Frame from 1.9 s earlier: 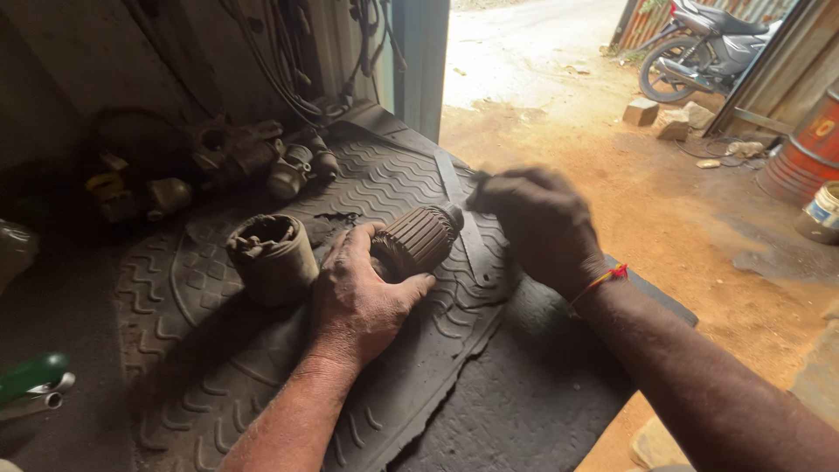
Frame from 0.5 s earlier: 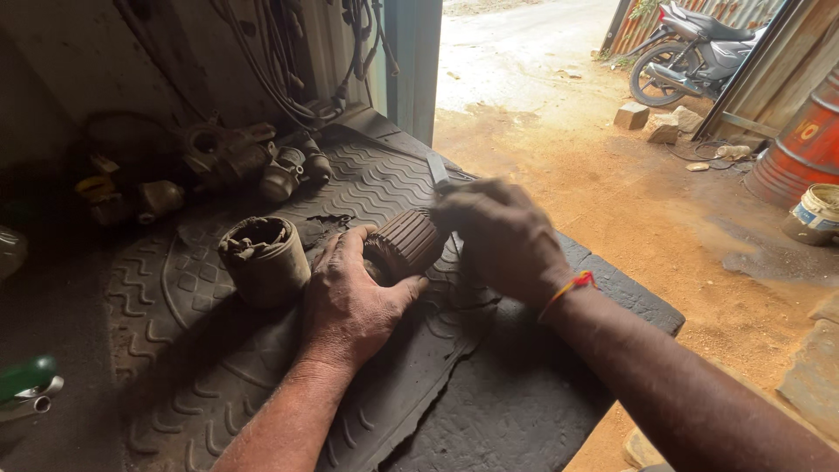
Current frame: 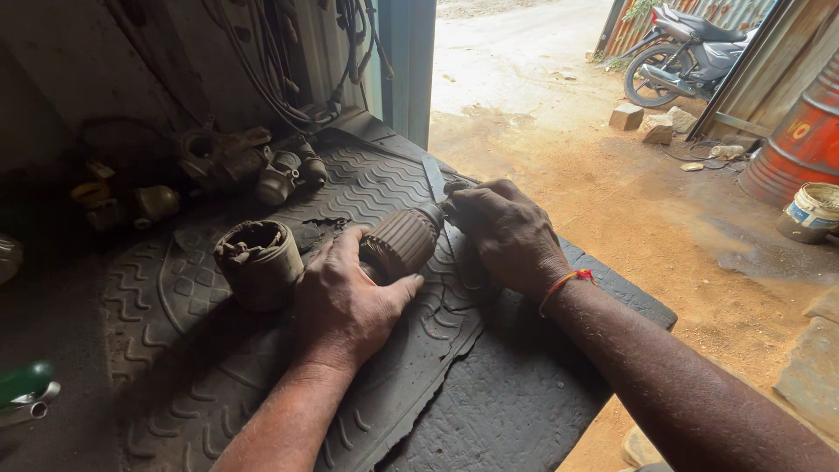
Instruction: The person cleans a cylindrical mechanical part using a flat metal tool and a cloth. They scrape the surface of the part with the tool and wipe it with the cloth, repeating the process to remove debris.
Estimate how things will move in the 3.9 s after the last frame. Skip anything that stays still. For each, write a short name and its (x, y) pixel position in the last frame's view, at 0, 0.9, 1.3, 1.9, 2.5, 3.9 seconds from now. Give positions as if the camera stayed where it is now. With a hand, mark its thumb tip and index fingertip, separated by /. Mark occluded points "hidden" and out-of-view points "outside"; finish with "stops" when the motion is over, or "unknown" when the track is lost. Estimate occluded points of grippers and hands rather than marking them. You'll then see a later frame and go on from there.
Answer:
ribbed cylindrical motor armature: (401, 243) (395, 256) (398, 254) (398, 256) (397, 255) (385, 248)
dark greasy cloth: (455, 201) (429, 203) (431, 201) (429, 203) (428, 201) hidden
left hand: (418, 277)/(370, 233) (371, 306)/(343, 265) (379, 305)/(350, 265) (377, 302)/(354, 265) (348, 310)/(343, 292) (409, 287)/(370, 223)
right hand: (459, 217)/(456, 201) (457, 242)/(420, 213) (460, 238)/(422, 212) (460, 242)/(421, 214) (458, 239)/(422, 214) (447, 245)/(409, 237)

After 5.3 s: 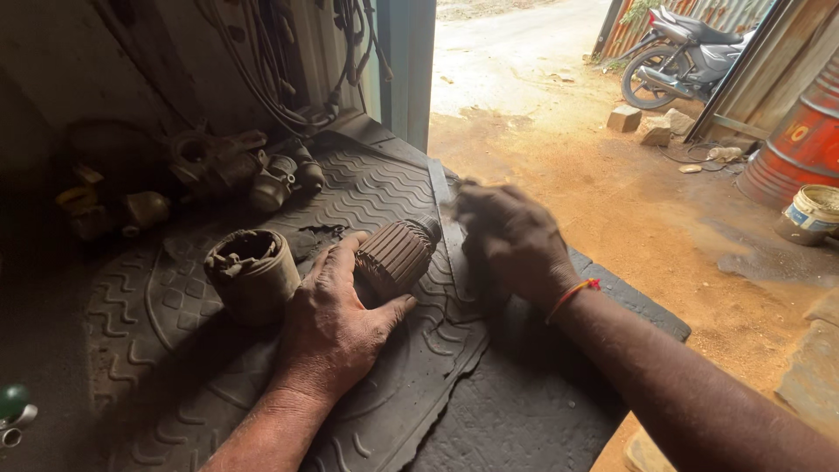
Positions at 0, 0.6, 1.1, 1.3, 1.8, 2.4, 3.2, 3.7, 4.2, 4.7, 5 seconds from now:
ribbed cylindrical motor armature: (395, 257) (408, 262) (402, 254) (403, 257) (398, 257) (397, 257) (382, 258) (391, 258) (387, 253) (389, 253) (376, 266)
dark greasy cloth: (464, 210) (454, 238) (490, 210) (476, 200) (471, 212) (453, 218) (404, 233) (440, 211) (459, 203) (446, 222) (367, 252)
left hand: (411, 301)/(362, 228) (423, 300)/(377, 237) (418, 288)/(370, 230) (409, 302)/(370, 233) (413, 296)/(367, 233) (407, 296)/(366, 232) (412, 291)/(362, 238) (407, 292)/(356, 234) (395, 298)/(358, 225) (395, 297)/(360, 228) (389, 284)/(360, 226)
right hand: (470, 223)/(461, 196) (453, 234)/(441, 209) (481, 202)/(481, 168) (466, 211)/(465, 165) (476, 226)/(442, 198) (467, 234)/(437, 206) (442, 257)/(401, 230) (458, 230)/(444, 186) (460, 206)/(461, 183) (452, 226)/(429, 211) (433, 269)/(393, 257)

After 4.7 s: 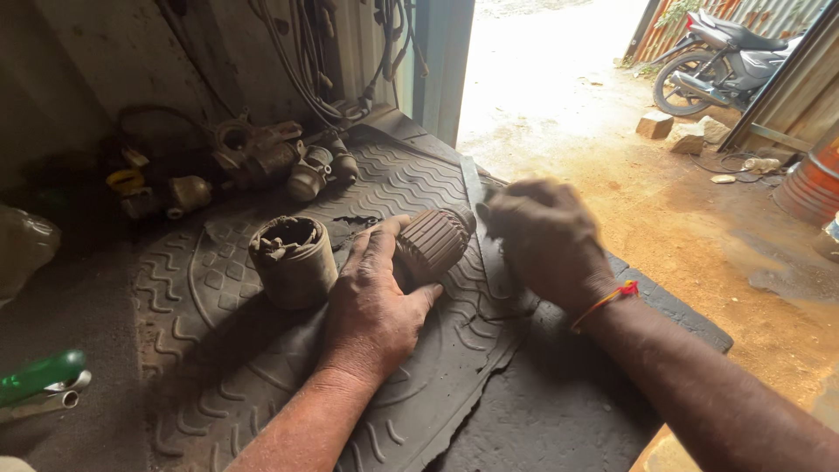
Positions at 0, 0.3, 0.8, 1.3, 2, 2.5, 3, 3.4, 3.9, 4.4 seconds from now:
ribbed cylindrical motor armature: (431, 245) (418, 257) (424, 246) (418, 248) (421, 247) (417, 245) (420, 251) (413, 259) (419, 252) (421, 252)
dark greasy cloth: (490, 216) (412, 242) (414, 248) (420, 242) (504, 206) (509, 205) (461, 228) (417, 242) (508, 189) (518, 202)
left hand: (435, 289)/(404, 219) (430, 276)/(404, 217) (428, 284)/(407, 224) (420, 285)/(406, 222) (440, 270)/(388, 225) (439, 284)/(389, 224) (444, 287)/(390, 230) (440, 285)/(392, 233) (442, 283)/(387, 228) (440, 290)/(386, 222)
right hand: (496, 221)/(475, 205) (476, 262)/(439, 248) (478, 270)/(443, 255) (463, 263)/(448, 253) (513, 207)/(509, 187) (522, 205)/(514, 184) (492, 250)/(460, 236) (477, 271)/(438, 254) (524, 213)/(503, 195) (478, 247)/(504, 232)

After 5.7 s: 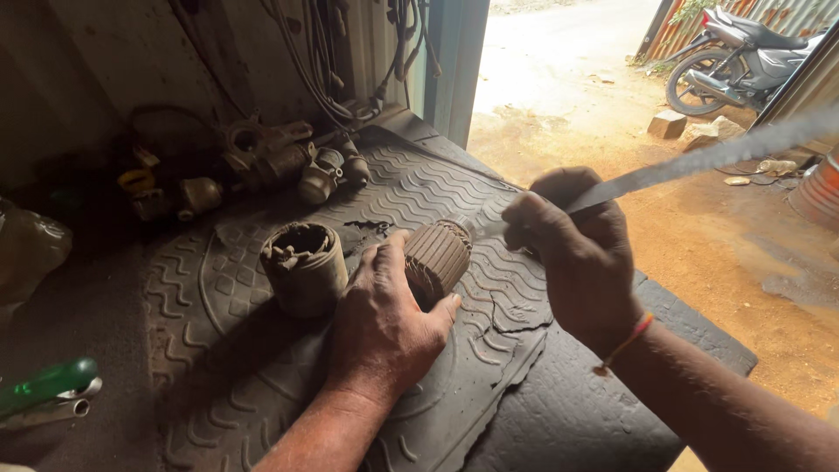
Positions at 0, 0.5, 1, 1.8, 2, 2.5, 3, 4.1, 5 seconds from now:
flat metal hacksaw blade: (642, 180) (614, 206) (622, 244) (626, 224) (616, 250) (616, 239) (610, 227) (608, 241) (614, 229)
right hand: (538, 206)/(536, 204) (506, 219)/(515, 216) (482, 244)/(502, 240) (490, 231)/(502, 231) (481, 246)/(498, 244) (479, 247)/(498, 242) (486, 238)/(502, 234) (479, 245)/(497, 242) (489, 236)/(502, 228)

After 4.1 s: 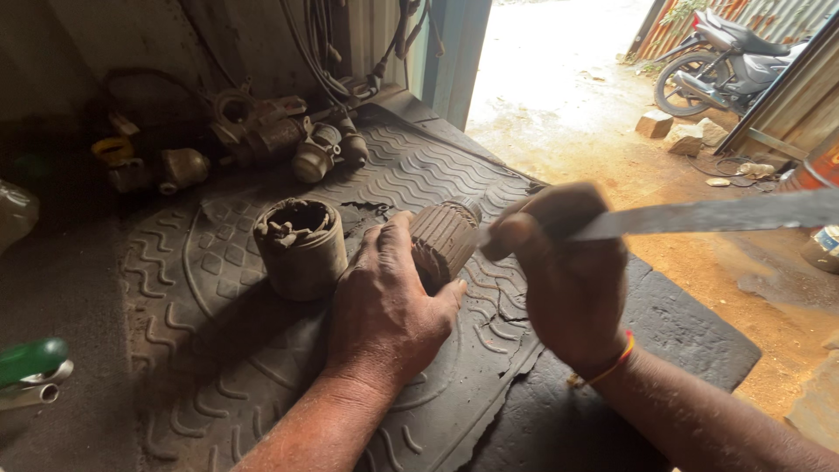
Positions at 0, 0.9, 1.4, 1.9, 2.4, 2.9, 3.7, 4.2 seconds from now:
flat metal hacksaw blade: (655, 219) (660, 207) (660, 199) (662, 206) (660, 193) (660, 193) (649, 184) (670, 235)
right hand: (503, 223)/(521, 221) (513, 214)/(525, 207) (512, 216)/(521, 210) (509, 219)/(519, 215) (522, 214)/(522, 211) (521, 215)/(525, 209) (529, 211)/(525, 198) (544, 223)/(548, 200)

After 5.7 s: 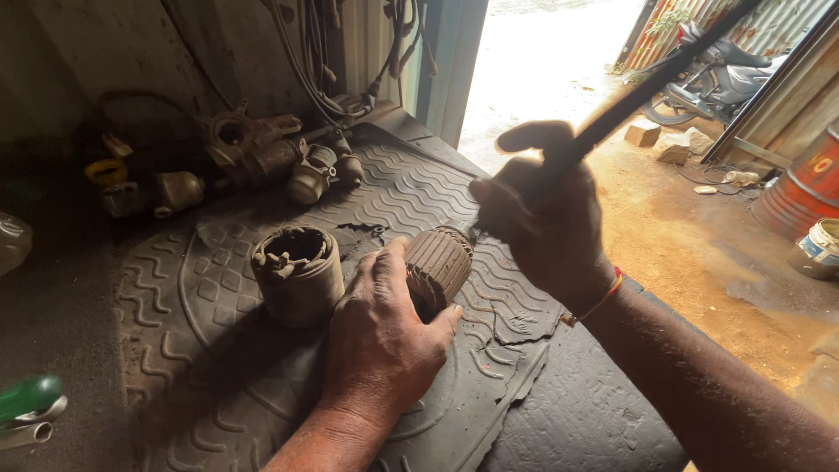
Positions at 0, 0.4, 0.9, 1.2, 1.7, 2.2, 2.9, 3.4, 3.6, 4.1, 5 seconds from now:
flat metal hacksaw blade: (600, 128) (614, 153) (580, 154) (579, 151) (539, 164) (543, 155) (538, 151) (554, 162) (542, 152) (556, 162) (577, 143)
right hand: (482, 188)/(506, 154) (521, 199)/(524, 147) (525, 181)/(511, 155) (519, 182)/(503, 161) (506, 190)/(489, 160) (503, 193)/(485, 170) (496, 197)/(477, 177) (506, 187)/(492, 168) (500, 196)/(483, 173) (507, 189)/(491, 166) (505, 182)/(517, 179)

